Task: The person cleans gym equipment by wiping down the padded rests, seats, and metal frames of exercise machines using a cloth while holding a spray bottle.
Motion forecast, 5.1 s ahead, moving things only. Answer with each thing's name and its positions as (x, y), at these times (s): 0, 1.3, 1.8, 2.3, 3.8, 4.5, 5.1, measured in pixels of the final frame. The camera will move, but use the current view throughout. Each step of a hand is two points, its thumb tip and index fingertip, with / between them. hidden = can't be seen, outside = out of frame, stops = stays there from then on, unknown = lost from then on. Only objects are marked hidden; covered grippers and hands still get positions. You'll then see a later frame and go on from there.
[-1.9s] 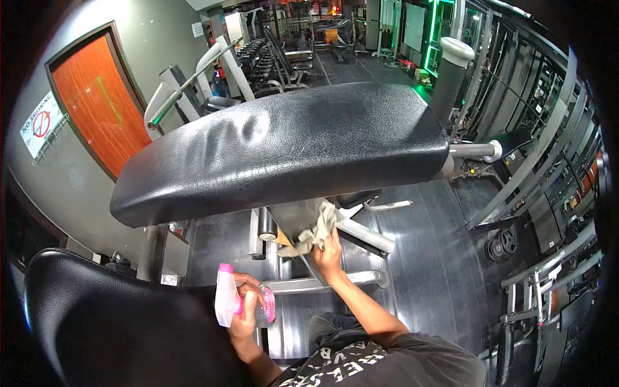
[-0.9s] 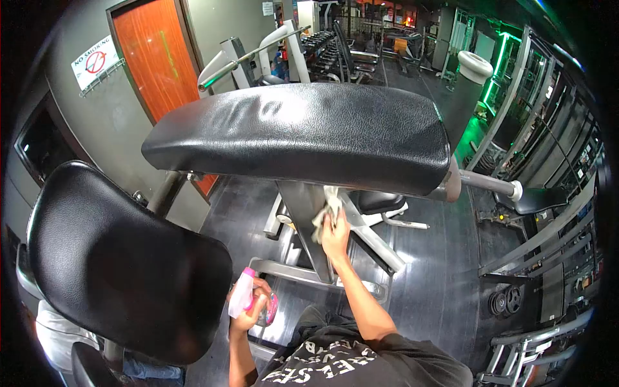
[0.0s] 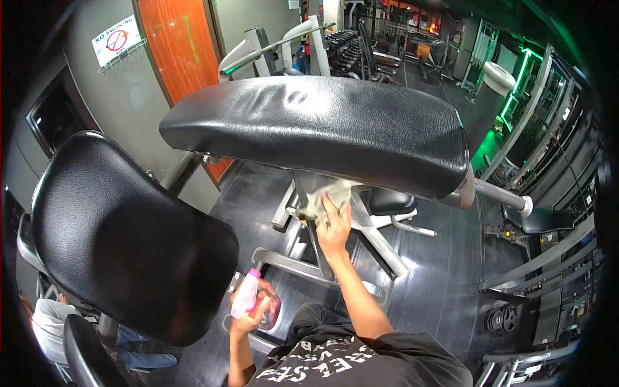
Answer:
clear spray bottle with pink and white trigger head: (255, 301) (241, 270) (236, 272) (238, 269) (237, 271) (248, 262) (239, 260)
beige cleaning cloth: (326, 199) (312, 204) (312, 253) (292, 180) (298, 189) (320, 196) (349, 225)
left hand: (270, 296)/(267, 286) (257, 266)/(254, 254) (254, 272)/(251, 258) (256, 271)/(253, 259) (253, 270)/(251, 256) (265, 260)/(262, 245) (257, 261)/(255, 244)
right hand: (322, 214)/(325, 191) (312, 220)/(297, 203) (313, 261)/(305, 248) (286, 200)/(280, 175) (299, 208)/(292, 193) (324, 212)/(307, 195) (348, 235)/(360, 222)

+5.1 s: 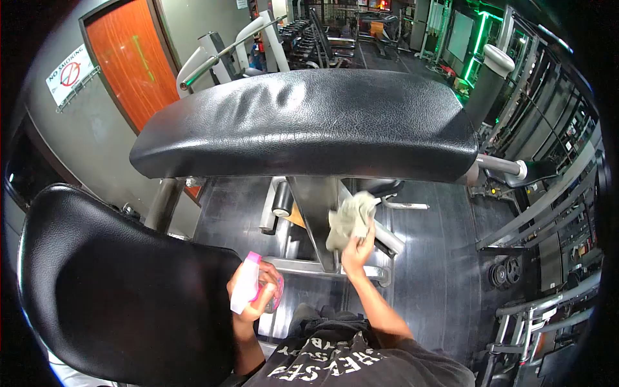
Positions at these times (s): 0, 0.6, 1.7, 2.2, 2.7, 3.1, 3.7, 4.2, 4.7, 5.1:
beige cleaning cloth: (351, 220) (344, 216) (328, 201) (342, 210) (346, 215) (337, 199) (332, 197) (338, 225) (336, 199) (344, 220)
right hand: (351, 230)/(362, 214) (340, 222)/(346, 211) (324, 220)/(322, 195) (336, 222)/(346, 202) (346, 217)/(351, 207) (329, 200)/(342, 183) (324, 204)/(336, 185) (337, 237)/(344, 217) (323, 196)/(338, 181) (337, 223)/(343, 214)

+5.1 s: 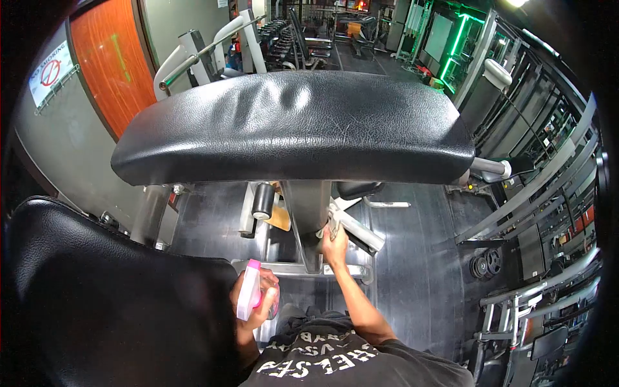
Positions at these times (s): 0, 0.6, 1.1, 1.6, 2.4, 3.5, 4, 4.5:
beige cleaning cloth: (333, 222) (333, 220) (317, 201) (336, 229) (340, 222) (334, 217) (330, 200) (342, 225)
right hand: (326, 225)/(332, 216) (321, 236)/(327, 221) (313, 225)/(308, 200) (326, 236)/(335, 218) (334, 230)/(339, 215) (325, 228)/(332, 212) (319, 206)/(329, 182) (338, 223)/(340, 219)

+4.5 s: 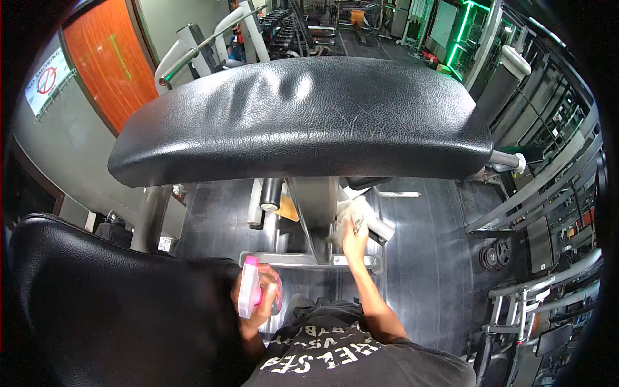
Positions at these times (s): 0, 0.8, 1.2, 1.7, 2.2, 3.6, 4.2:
clear spray bottle with pink and white trigger head: (255, 288) (257, 289) (258, 290) (257, 290) (259, 296) outside outside
beige cleaning cloth: (350, 218) (354, 206) (333, 226) (323, 191) (328, 258) (344, 287) (373, 305)
left hand: (274, 281)/(267, 268) (273, 282)/(265, 267) (276, 283)/(268, 269) (274, 281)/(267, 269) (277, 288)/(269, 272) outside outside
right hand: (346, 217)/(348, 212) (338, 220)/(349, 199) (326, 244)/(327, 220) (321, 205)/(312, 179) (331, 255)/(331, 243) (340, 264)/(320, 276) (371, 285)/(354, 300)

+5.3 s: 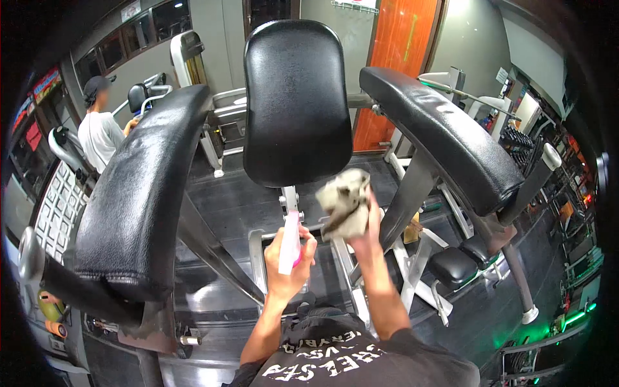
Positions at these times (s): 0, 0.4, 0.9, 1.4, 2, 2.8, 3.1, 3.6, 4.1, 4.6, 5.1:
clear spray bottle with pink and white trigger head: (292, 251) (271, 203) (270, 176) (256, 191) (257, 217) (278, 228) (277, 228) (272, 228) (270, 230) (276, 230) (269, 243)
beige cleaning cloth: (344, 202) (360, 39) (271, 22) (246, 38) (273, 32) (273, 21) (252, 51) (285, 22) (314, 52) (304, 34) (352, 119)
left hand: (314, 238)/(305, 230) (291, 192)/(284, 181) (287, 167)/(281, 156) (269, 183)/(263, 171) (269, 210)/(264, 197) (289, 220)/(286, 215) (290, 220)/(286, 215) (282, 220)/(279, 216) (280, 224)/(276, 217) (285, 225)/(282, 217) (279, 236)/(276, 229)
right hand: (371, 187)/(349, 177) (356, 32)/(368, 25) (275, 24)/(268, 15) (237, 54)/(229, 51) (268, 45)/(257, 38) (275, 29)/(262, 26) (259, 53)/(249, 55) (289, 24)/(276, 18) (319, 59)/(316, 51) (308, 35)/(295, 34) (352, 118)/(351, 110)

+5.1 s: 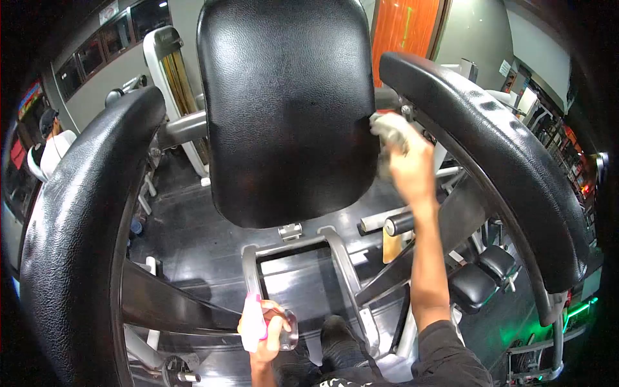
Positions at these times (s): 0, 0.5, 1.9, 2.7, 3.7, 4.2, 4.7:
clear spray bottle with pink and white trigger head: (265, 325) (272, 329) (273, 357) (277, 355) (276, 364) (276, 368) (273, 370)
beige cleaning cloth: (388, 134) (356, 69) hidden (273, 85) (330, 223) (242, 88) (301, 264)
left hand: (277, 314)/(272, 305) (285, 321)/(279, 309) (290, 354)/(279, 339) (295, 354)/(290, 342) (293, 358)/(285, 346) (292, 358)/(283, 348) (287, 365)/(280, 353)
right hand: (388, 132)/(384, 118) (359, 85)/(358, 67) outside (314, 43)/(297, 14) (335, 237)/(326, 232) (254, 57)/(240, 36) (299, 253)/(290, 243)

